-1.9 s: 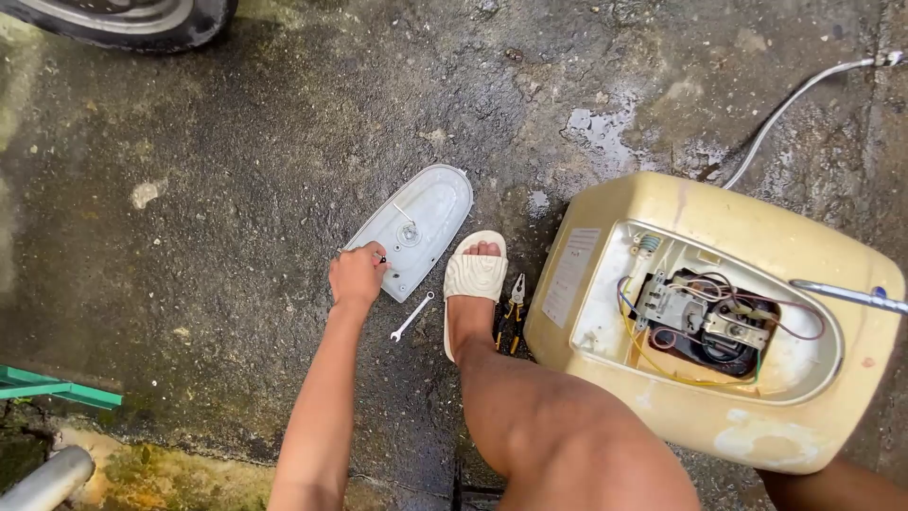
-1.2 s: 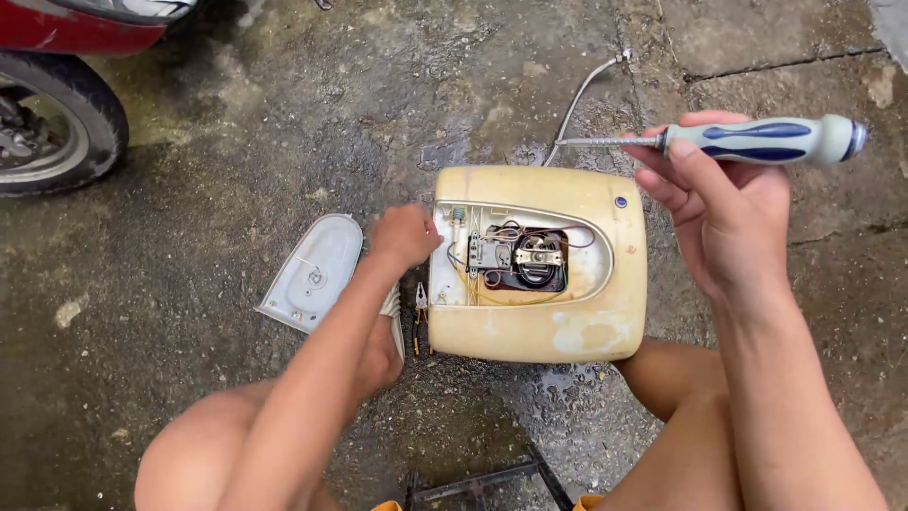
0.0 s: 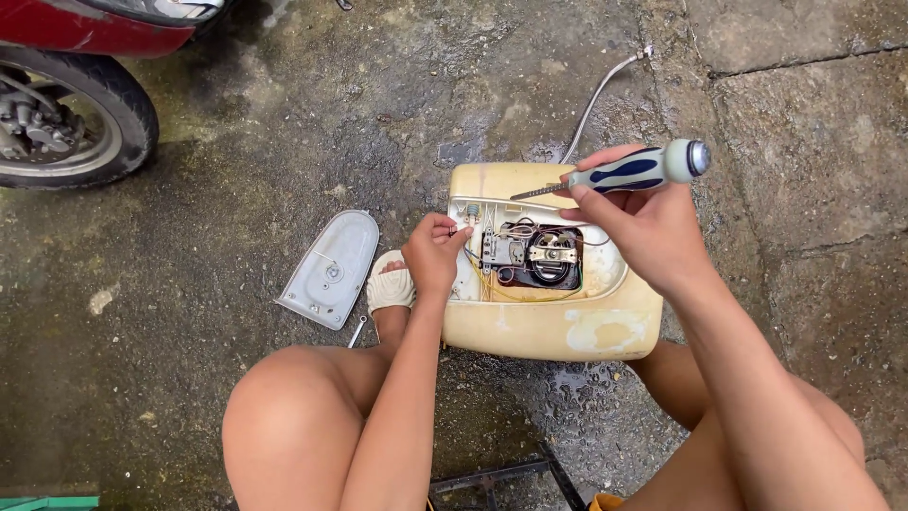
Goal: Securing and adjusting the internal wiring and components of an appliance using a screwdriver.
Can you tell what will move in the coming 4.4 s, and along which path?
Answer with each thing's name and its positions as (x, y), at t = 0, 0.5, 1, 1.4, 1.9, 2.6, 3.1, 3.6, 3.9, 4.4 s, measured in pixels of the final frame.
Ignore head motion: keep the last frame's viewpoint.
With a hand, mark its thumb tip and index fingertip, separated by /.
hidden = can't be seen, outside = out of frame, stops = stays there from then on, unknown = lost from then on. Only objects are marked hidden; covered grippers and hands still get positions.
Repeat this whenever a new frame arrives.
grey and blue screwdriver: (621, 173) (621, 165) (645, 163) (648, 165) (644, 163) (533, 197) (520, 208) (505, 220) (488, 242) (504, 220)
small dark screw: (454, 230) (462, 225) (475, 221) (473, 221) (473, 222) (470, 221) (472, 222) (472, 221) hidden hidden
left hand: (469, 233)/(454, 227) (455, 228)/(455, 220) (465, 230)/(474, 222) (469, 225)/(467, 222) (471, 226)/(466, 226) (472, 224)/(464, 216) stops
right hand: (574, 190)/(579, 166) (569, 187)/(575, 161) (591, 181)/(599, 156) (593, 177)/(604, 160) (591, 177)/(601, 158) (510, 213)/(509, 192) (497, 222)/(496, 205) (488, 236)/(482, 213) (482, 252)/(467, 230) (484, 237)/(477, 216)

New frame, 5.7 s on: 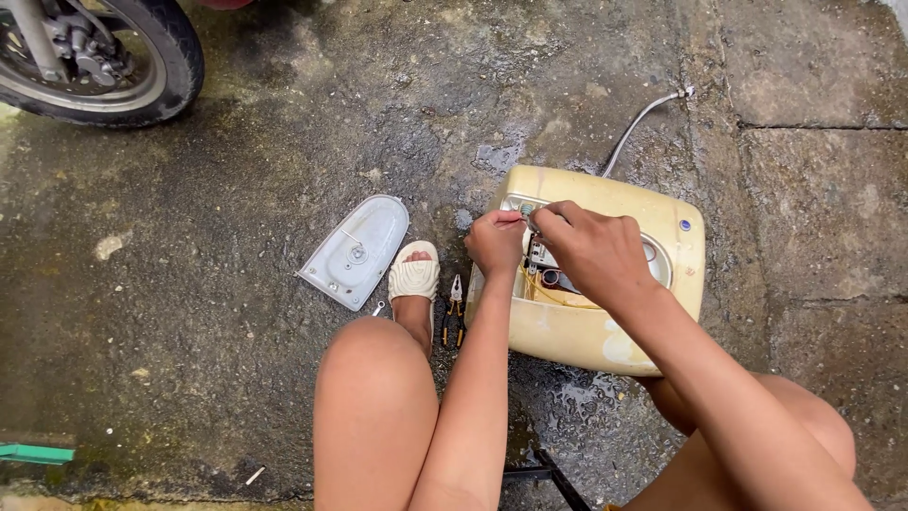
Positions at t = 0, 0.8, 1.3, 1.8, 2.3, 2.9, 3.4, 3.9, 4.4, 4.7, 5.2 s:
right hand: (548, 231)/(543, 223) (536, 217)/(543, 208) (533, 224)/(555, 196) (538, 212)/(560, 211) (543, 242)/(543, 216) (529, 234)/(544, 204) (549, 214)/(560, 211) (545, 241)/(542, 206) (525, 200)/(562, 203) (544, 199)/(565, 204) (534, 231)/(559, 199)

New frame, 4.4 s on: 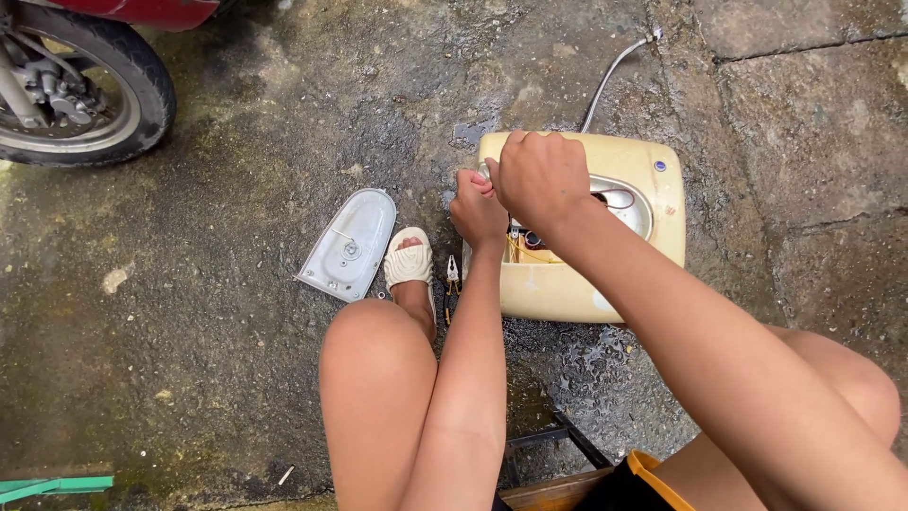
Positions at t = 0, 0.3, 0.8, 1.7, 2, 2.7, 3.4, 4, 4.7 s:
right hand: (487, 163)/(524, 160) (505, 159)/(527, 161) (503, 194)/(522, 158) (509, 187)/(514, 177) (502, 179)/(509, 170) (528, 181)/(518, 165) (505, 185)/(516, 156) (514, 169)/(512, 163) (506, 171)/(501, 156)

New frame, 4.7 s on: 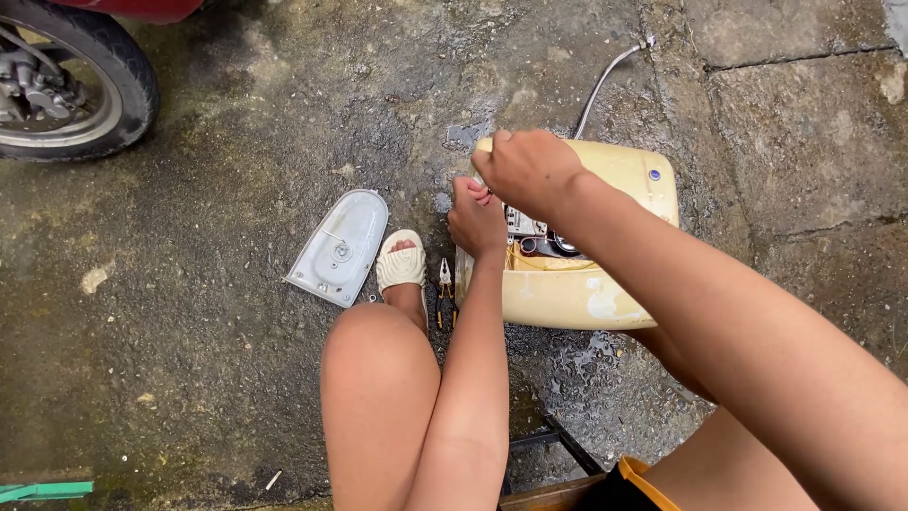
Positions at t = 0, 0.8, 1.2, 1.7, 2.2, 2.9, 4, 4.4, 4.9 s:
right hand: (503, 179)/(498, 163) (519, 186)/(509, 177) (510, 171)/(512, 169) (502, 169)/(519, 179) (511, 186)/(507, 162) (494, 184)/(530, 147) (499, 182)/(520, 183) (501, 189)/(507, 153) (506, 160)/(520, 162)

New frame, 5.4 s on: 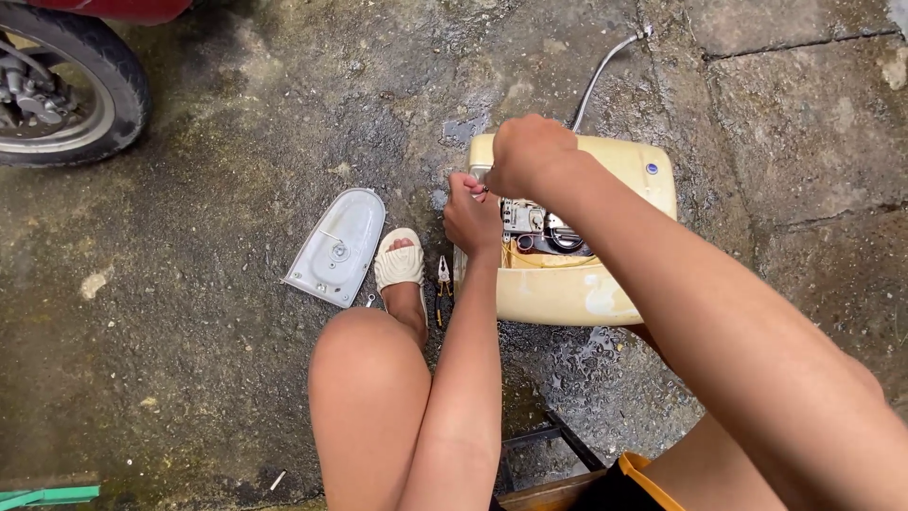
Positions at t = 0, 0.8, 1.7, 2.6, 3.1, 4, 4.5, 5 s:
grey and blue screwdriver: hidden hidden hidden (491, 179) (556, 131) (621, 156) (644, 200) (644, 182)
left hand: (490, 191)/(478, 189) (487, 192)/(479, 192) (490, 194)/(477, 192) (496, 194)/(478, 193) (493, 161)/(495, 156) (311, 276)/(318, 273) (319, 284)/(316, 278) (325, 265)/(326, 260)
right hand: (497, 174)/(510, 172) (490, 178)/(505, 181) (497, 158)/(495, 159) (503, 150)/(506, 155) (545, 131)/(550, 127) (647, 161)/(626, 146) (665, 178)/(646, 168) (694, 163)/(674, 157)

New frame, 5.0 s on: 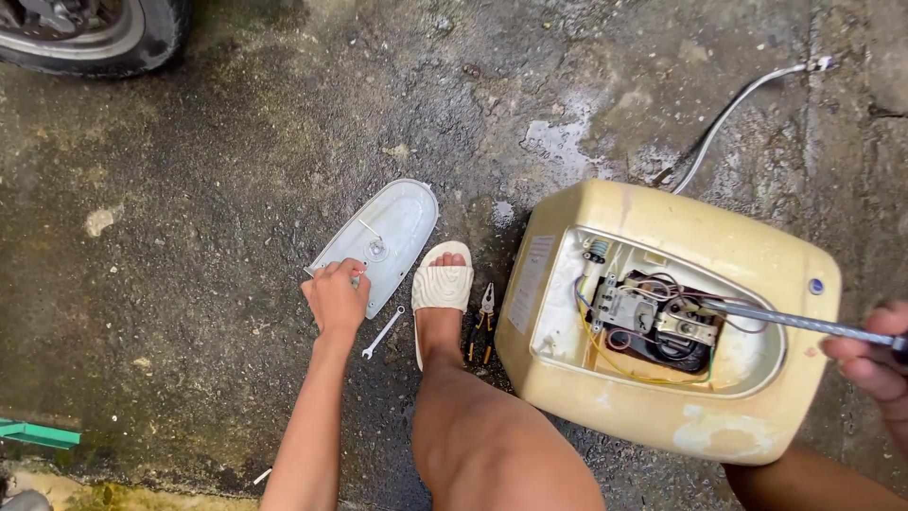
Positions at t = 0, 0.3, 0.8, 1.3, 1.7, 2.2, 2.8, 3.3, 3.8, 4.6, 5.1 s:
grey and blue screwdriver: (830, 328) outside outside outside outside (900, 343) (690, 285) (700, 284) (679, 284) (715, 322) (685, 324)
left hand: (363, 278)/(365, 272) (514, 277)/(540, 263) outside outside outside (680, 311)/(684, 308) (618, 278)/(605, 296) (621, 272)/(614, 290) (672, 351)/(695, 267) (693, 334)/(702, 290) (688, 324)/(692, 281)
right hand: outside/(897, 314) outside outside outside outside (817, 352)/(808, 325) (673, 315)/(671, 309) (682, 317)/(682, 307) (650, 305)/(678, 291) (696, 354)/(759, 337) (697, 375)/(719, 349)

